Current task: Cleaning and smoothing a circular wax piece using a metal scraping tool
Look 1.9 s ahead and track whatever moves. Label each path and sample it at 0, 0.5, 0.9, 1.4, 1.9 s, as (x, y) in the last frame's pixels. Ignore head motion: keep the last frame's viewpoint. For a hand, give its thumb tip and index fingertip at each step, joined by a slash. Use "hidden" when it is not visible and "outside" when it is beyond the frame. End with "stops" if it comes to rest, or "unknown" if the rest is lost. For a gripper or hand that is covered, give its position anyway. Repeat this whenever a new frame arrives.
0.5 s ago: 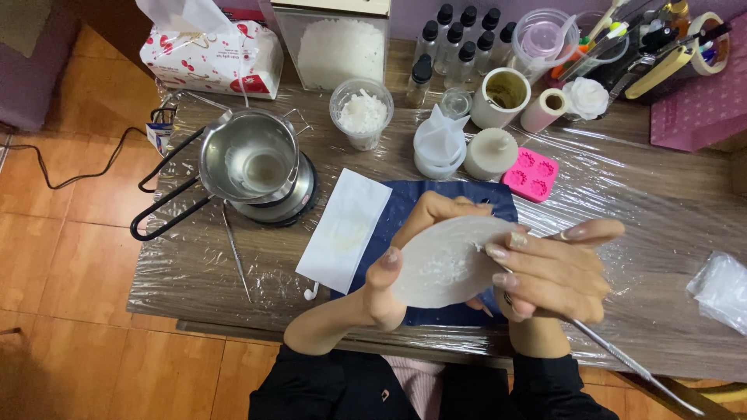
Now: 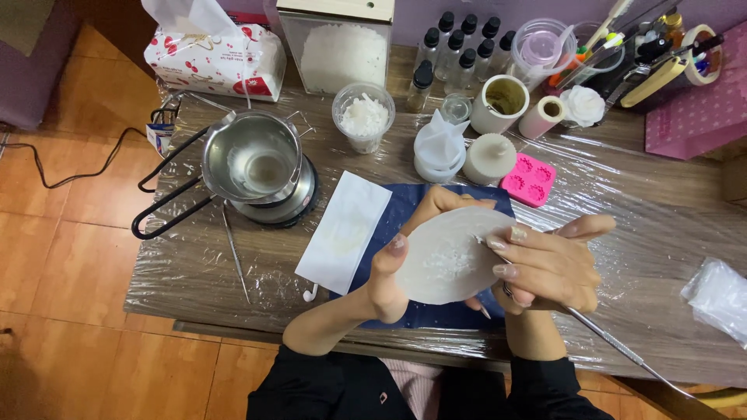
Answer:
round white wax piece: (454, 255) (451, 262) (447, 270) (441, 272) (449, 257)
long metal scraping tool: (586, 323) (592, 328) (602, 334) (602, 339) (580, 338)
left hand: (404, 239)/(479, 216) (409, 246)/(483, 224) (411, 250)/(483, 234) (416, 246)/(486, 242) (380, 276)/(464, 197)
right hand: (527, 288)/(500, 270) (537, 305)/(504, 273) (540, 308)/(516, 279) (535, 316)/(506, 290) (525, 307)/(497, 284)

